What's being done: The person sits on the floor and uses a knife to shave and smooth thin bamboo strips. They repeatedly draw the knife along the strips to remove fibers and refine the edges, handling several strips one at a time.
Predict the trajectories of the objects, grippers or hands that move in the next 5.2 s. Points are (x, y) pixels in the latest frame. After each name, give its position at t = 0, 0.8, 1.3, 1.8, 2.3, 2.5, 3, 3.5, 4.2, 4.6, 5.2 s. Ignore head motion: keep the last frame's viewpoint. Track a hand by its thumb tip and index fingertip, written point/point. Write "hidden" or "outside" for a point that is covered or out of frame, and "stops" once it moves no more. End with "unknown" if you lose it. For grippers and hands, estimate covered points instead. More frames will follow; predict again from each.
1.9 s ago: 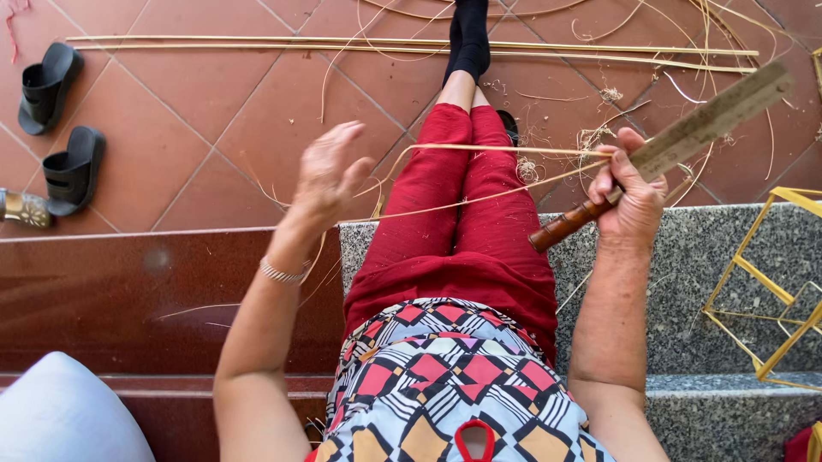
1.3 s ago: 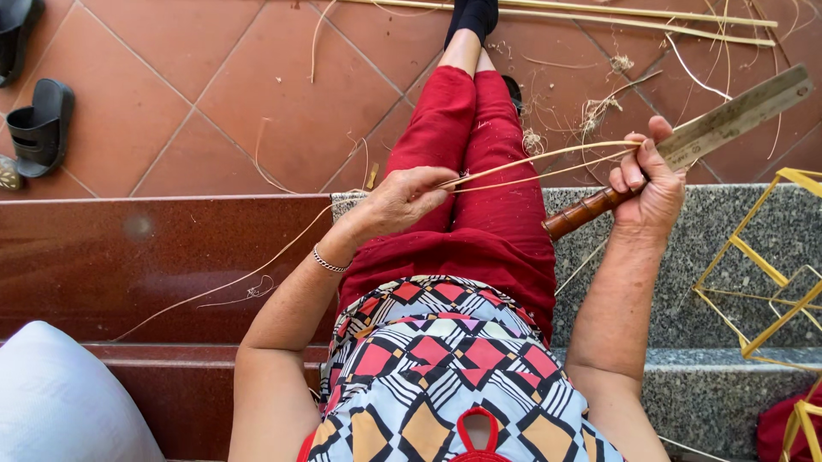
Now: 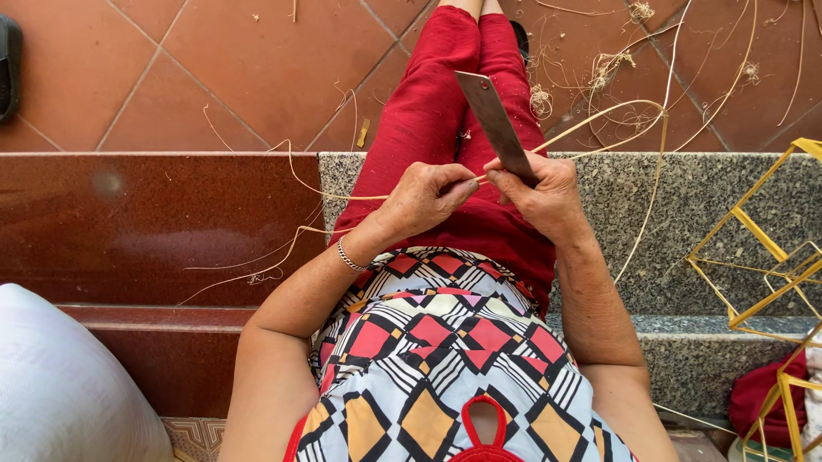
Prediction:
cleaver knife with wooden handle: (511, 151) (724, 136) (614, 177) (513, 159) (517, 167) (538, 166) (561, 152) (541, 168) (479, 194) (482, 196) (698, 160)
pair of thin bamboo strips: (483, 180) (447, 154) (436, 132) (406, 162) (368, 165) (330, 163) (344, 149) (486, 144) (434, 183) (430, 185) (425, 159)
left hand: (476, 184)/(476, 182) (429, 164)/(432, 159) (407, 149)/(412, 147) (353, 190)/(362, 180) (251, 211)/(259, 196) (187, 203)/(190, 190) (121, 188)/(116, 175) (472, 152)/(481, 127) (462, 164)/(466, 162) (458, 166)/(465, 165) (434, 158)/(441, 157)
right hand: (491, 172)/(488, 166) (706, 152)/(697, 154) (630, 174)/(598, 159) (519, 150)/(497, 110) (528, 144)/(497, 111) (548, 141)/(527, 104) (573, 147)/(565, 109) (549, 179)/(537, 128) (477, 208)/(495, 145) (470, 204)/(495, 145) (702, 151)/(731, 135)

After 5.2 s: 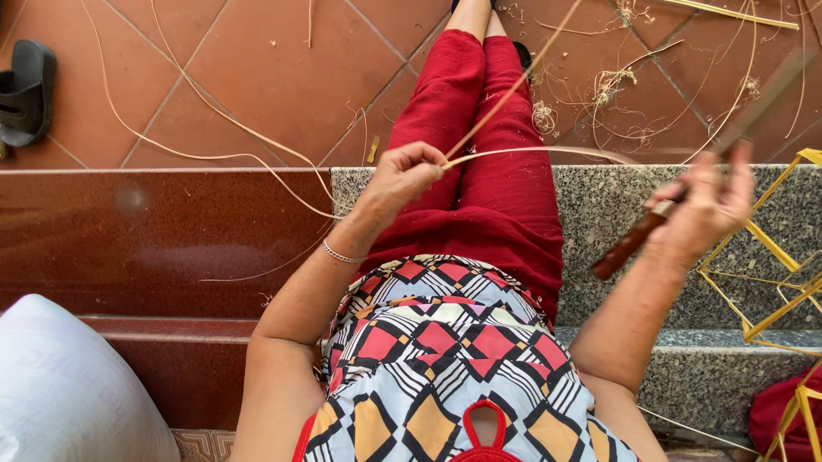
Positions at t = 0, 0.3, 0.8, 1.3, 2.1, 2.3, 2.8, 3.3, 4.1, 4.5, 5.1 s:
cleaver knife with wooden handle: (704, 164) (695, 230) (527, 179) (491, 198) (528, 190) (507, 202) (497, 214) (497, 213) (548, 195) (480, 231) (493, 221)
pair of thin bamboo strips: (430, 169) (387, 135) (457, 134) (439, 177) (398, 209) (430, 200) (431, 190) (430, 206) (408, 212) (412, 204) (420, 211)
left hand: (439, 168)/(445, 166) (394, 134)/(399, 133) (455, 140)/(465, 134) (430, 183)/(437, 188) (384, 215)/(392, 219) (431, 211)/(433, 197) (440, 185)/(447, 185) (441, 203)/(440, 206) (412, 212)/(416, 211) (430, 192)/(435, 199) (437, 205)/(443, 207)
right hand: (708, 156)/(737, 138) (725, 204)/(711, 205) (527, 170)/(507, 138) (487, 187)/(477, 152) (529, 177)/(533, 149) (504, 187)/(512, 157) (491, 205)/(492, 166) (493, 208)/(492, 167) (549, 184)/(541, 142) (475, 229)/(459, 181) (490, 215)/(481, 171)

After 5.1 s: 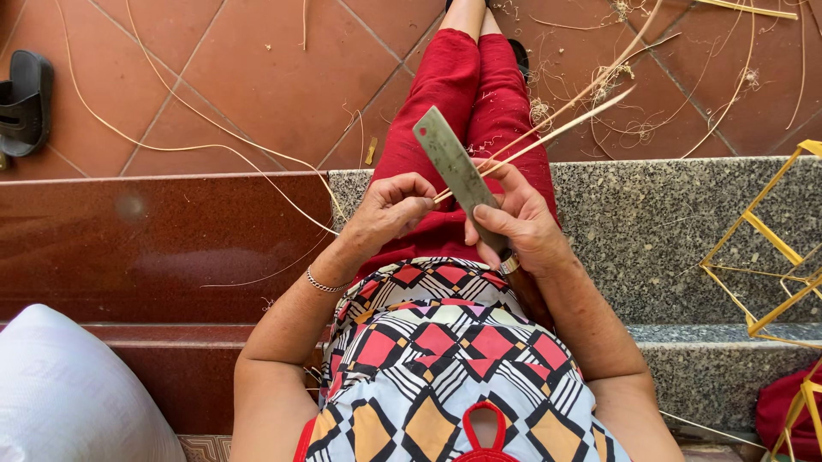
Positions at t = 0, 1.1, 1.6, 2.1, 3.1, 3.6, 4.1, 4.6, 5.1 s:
cleaver knife with wooden handle: (483, 216) (480, 221) (572, 186) (485, 225) (507, 215) (563, 197) (674, 190) (513, 224) (511, 225)
pair of thin bamboo strips: (411, 208) (411, 199) (416, 200) (419, 207) (403, 213) (377, 221) (351, 201) (426, 195) (424, 211)
left hand: (428, 202)/(434, 203) (447, 186)/(458, 176) (441, 187)/(445, 185) (441, 196)/(447, 200) (420, 212)/(422, 215) (376, 221)/(377, 223) (353, 203)/(355, 205) (449, 191)/(443, 190) (441, 209)/(443, 210)
right hand: (480, 210)/(470, 167) (466, 220)/(480, 165) (560, 178)/(580, 127) (478, 219)/(472, 179) (502, 213)/(491, 185) (566, 188)/(557, 156) (692, 159)/(685, 129) (510, 220)/(514, 163) (507, 218)/(506, 188)

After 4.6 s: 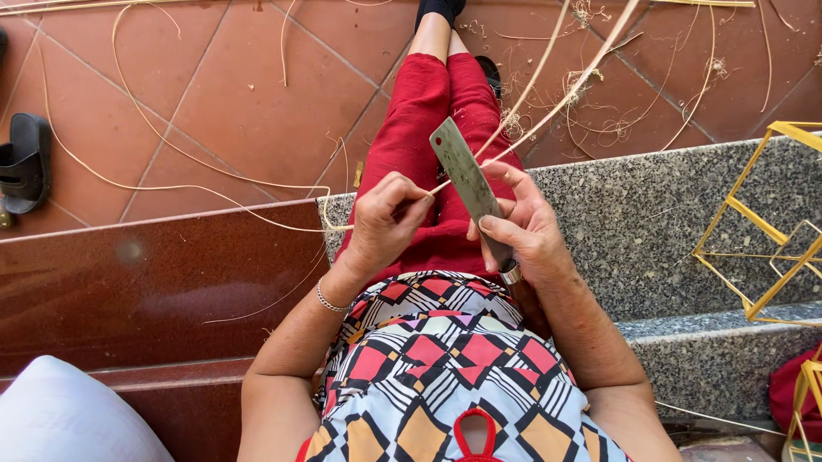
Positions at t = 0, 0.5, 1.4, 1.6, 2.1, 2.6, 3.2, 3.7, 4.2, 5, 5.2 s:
cleaver knife with wooden handle: (491, 225) (490, 226) (493, 219) (501, 219) (556, 213) (674, 195) (488, 220) (477, 229) (538, 211) (634, 202) (528, 222)
pair of thin bamboo strips: (405, 205) (406, 221) (392, 226) (391, 228) (378, 229) (339, 206) (406, 217) (400, 221) (389, 224) (367, 203) (394, 192)
left hand: (428, 199)/(422, 199) (424, 217)/(426, 219) (406, 223)/(408, 226) (404, 227)/(405, 229) (388, 233)/(389, 236) (343, 208)/(344, 211) (424, 210)/(424, 210) (422, 210)/(422, 215) (403, 222)/(401, 224) (382, 195)/(385, 187) (415, 176)/(427, 173)
right hand: (486, 222)/(485, 166) (484, 220)/(481, 191) (486, 216)/(485, 186) (496, 212)/(495, 189) (555, 196)/(556, 179) (683, 172)/(675, 144) (484, 212)/(480, 171) (473, 223)/(473, 193) (540, 198)/(550, 168) (652, 188)/(639, 150) (529, 221)/(515, 172)

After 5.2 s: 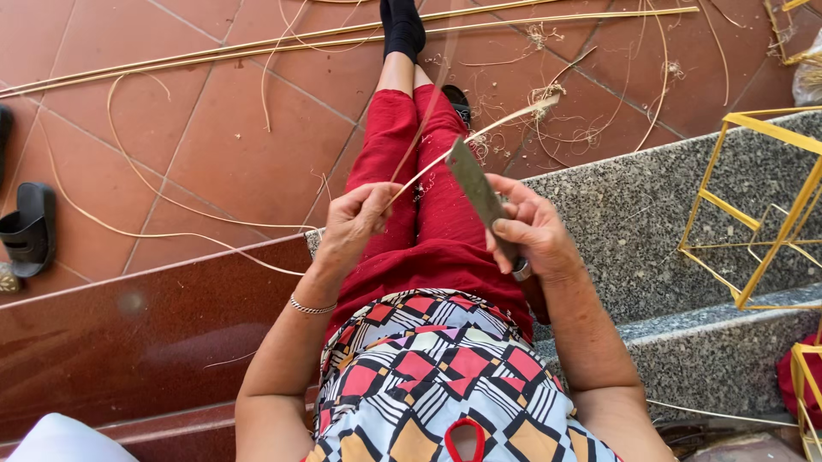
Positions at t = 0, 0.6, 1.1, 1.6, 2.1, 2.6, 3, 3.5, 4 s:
cleaver knife with wooden handle: (498, 226) (461, 226) (458, 227) (494, 211) (462, 236) (487, 222) (528, 203) (509, 209) (557, 191)
pair of thin bamboo strips: (370, 212) (385, 214) (396, 218) (389, 235) (389, 234) (381, 240) (372, 244) (373, 244) (362, 250)
left hand: (388, 194)/(399, 191) (410, 192)/(418, 200) (415, 206)/(423, 215) (395, 229)/(404, 237) (398, 226)/(406, 236) (394, 234)/(402, 242) (382, 239)/(388, 246) (381, 242)/(388, 247) (370, 246)/(377, 251)
right hand: (499, 225)/(481, 180) (455, 226)/(447, 173) (452, 217)/(450, 193) (491, 202)/(493, 179) (455, 229)/(454, 203) (482, 212)/(484, 186) (524, 190)/(532, 165) (504, 198)/(508, 178) (556, 176)/(566, 157)

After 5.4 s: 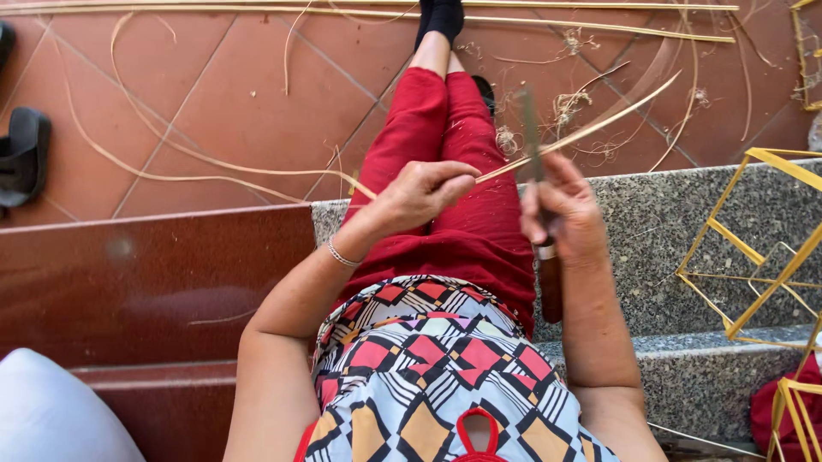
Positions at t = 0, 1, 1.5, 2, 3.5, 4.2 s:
cleaver knife with wooden handle: (539, 205) (498, 220) (475, 232) (513, 216) (482, 217) (475, 224)
pair of thin bamboo strips: (430, 193) (431, 199) (442, 203) (432, 214) (421, 190) (428, 201)
left hand: (467, 183)/(474, 175) (434, 203)/(443, 196) (440, 211)/(450, 201) (422, 223)/(429, 215) (429, 197)/(429, 182) (432, 210)/(431, 201)
right hand: (544, 186)/(538, 149) (501, 213)/(484, 173) (473, 225)/(457, 192) (519, 201)/(493, 170) (484, 204)/(471, 177) (471, 209)/(462, 189)

